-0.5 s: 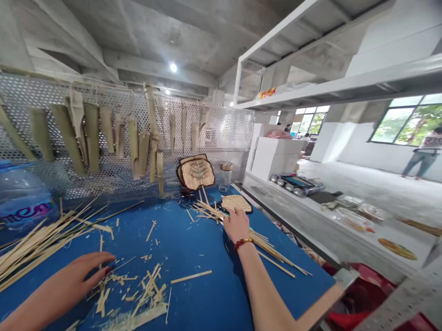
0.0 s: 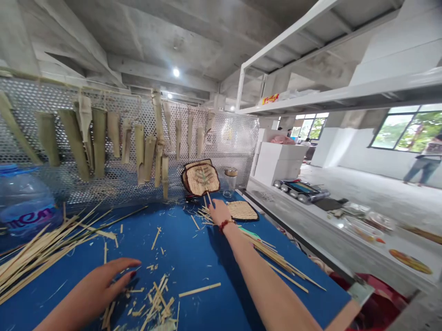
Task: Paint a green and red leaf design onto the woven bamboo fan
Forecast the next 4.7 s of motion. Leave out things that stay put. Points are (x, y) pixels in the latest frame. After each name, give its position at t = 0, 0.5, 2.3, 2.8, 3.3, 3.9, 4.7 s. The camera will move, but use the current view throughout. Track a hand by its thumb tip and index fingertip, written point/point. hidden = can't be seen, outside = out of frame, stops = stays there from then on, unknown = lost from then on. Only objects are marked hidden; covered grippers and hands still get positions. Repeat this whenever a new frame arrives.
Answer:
woven bamboo fan with leaf design: (202, 178) (206, 171) (166, 213) (170, 211) (173, 212) (193, 204) (100, 201)
dark oval paint palette: hidden hidden hidden hidden outside (155, 273) (158, 272)
left hand: (135, 271)/(142, 265) (126, 275)/(138, 271) unknown
right hand: (211, 207)/(212, 204) (213, 196)/(211, 197) (181, 255)/(180, 262) (181, 256)/(181, 259) (182, 257)/(183, 263) (199, 244)/(196, 248) (193, 248)/(188, 251)

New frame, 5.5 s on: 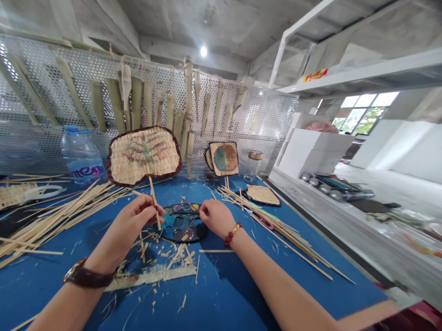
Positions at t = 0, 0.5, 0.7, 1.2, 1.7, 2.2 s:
woven bamboo fan with leaf design: (144, 154) (162, 162) (150, 161) (156, 165) (147, 160) (151, 163)
left hand: (161, 208)/(160, 210) (140, 199)/(142, 200) (130, 203)/(131, 206) (129, 204)/(132, 202) (122, 197)/(124, 202) (131, 202)/(133, 206)
right hand: (202, 212)/(203, 216) (211, 207)/(209, 209) (210, 208)/(204, 209) (194, 213)/(186, 212) (185, 207)/(179, 208) (183, 208)/(177, 211)

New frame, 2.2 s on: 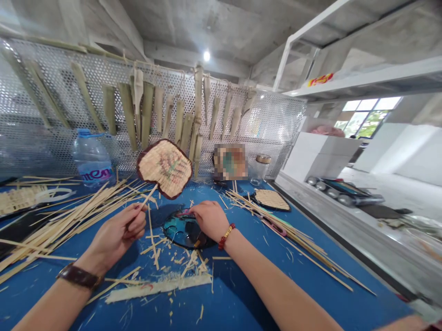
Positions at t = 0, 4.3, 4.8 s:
thin red paintbrush: (188, 215) (213, 193) (197, 200)
right hand: (195, 213)/(188, 216) (220, 197)/(211, 193) (210, 209)/(197, 203)

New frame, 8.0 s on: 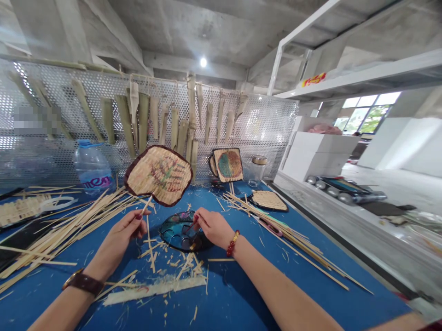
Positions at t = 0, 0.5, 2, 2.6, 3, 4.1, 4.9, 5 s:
woven bamboo fan with leaf design: (159, 174) (162, 176) (175, 181) (176, 181) (175, 181) (178, 186) (182, 187) (183, 188)
thin red paintbrush: (195, 221) (190, 224) (200, 201) (197, 202) (197, 202) (193, 206) (193, 202) (202, 194)
left hand: (144, 217)/(149, 214) (145, 217)/(150, 215) (155, 219)/(160, 219) (156, 220)/(160, 219) (155, 220)/(159, 220) (155, 221)/(160, 221) stops
right hand: (198, 217)/(194, 221) (191, 222)/(188, 225) (206, 207)/(198, 202) (204, 209)/(195, 203) (206, 209)/(197, 203) (201, 214)/(190, 206) (205, 209)/(194, 202) (208, 206)/(198, 197)

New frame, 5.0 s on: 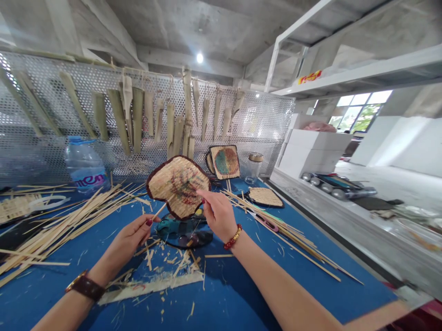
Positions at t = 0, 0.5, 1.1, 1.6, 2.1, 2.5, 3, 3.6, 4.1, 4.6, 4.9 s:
woven bamboo fan with leaf design: (179, 185) (178, 185) (178, 185) (178, 186) (171, 183) (146, 173) (144, 175) (146, 176) (140, 169) (150, 174) (152, 174)
thin red paintbrush: (198, 190) (190, 200) (204, 188) (205, 186) (198, 194) (185, 215) (189, 218) (190, 218) (190, 219) (193, 217) (193, 215)
left hand: (153, 220)/(158, 221) (153, 220)/(158, 221) (154, 219)/(158, 221) (154, 221)/(158, 221) (149, 218)/(153, 219) (134, 214)/(138, 211) (132, 216)/(134, 212) (134, 214)/(136, 219) (136, 212)/(140, 209) (143, 215)/(145, 215) (143, 215)/(145, 216)
right hand: (204, 203)/(194, 194) (201, 206)/(190, 199) (211, 199)/(201, 191) (212, 197)/(202, 188) (207, 202)/(196, 194) (191, 219)/(182, 217) (191, 221)/(188, 222) (191, 218)/(190, 221) (190, 219)/(188, 220) (193, 214)/(190, 219) (193, 214)/(190, 219)

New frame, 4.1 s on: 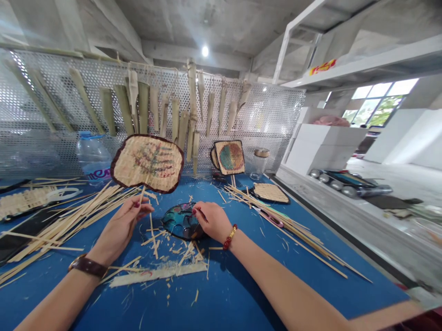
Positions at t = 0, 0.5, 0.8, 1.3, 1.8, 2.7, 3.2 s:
woven bamboo fan with leaf design: (147, 163) (156, 167) (158, 168) (161, 170) (162, 171) (162, 172) (177, 175)
thin red paintbrush: (195, 212) (198, 210) (198, 208) (198, 208) (198, 208) (204, 203) (195, 187)
left hand: (144, 203)/(147, 201) (150, 207)/(152, 207) (150, 207)/(152, 207) (151, 208)/(153, 208) (152, 209)/(154, 210) (151, 208)/(154, 210) (161, 212)/(163, 215)
right hand: (195, 212)/(193, 213) (197, 208)/(195, 212) (197, 207)/(195, 212) (197, 207)/(195, 212) (198, 207)/(196, 211) (205, 200)/(200, 202) (205, 200)/(194, 190)

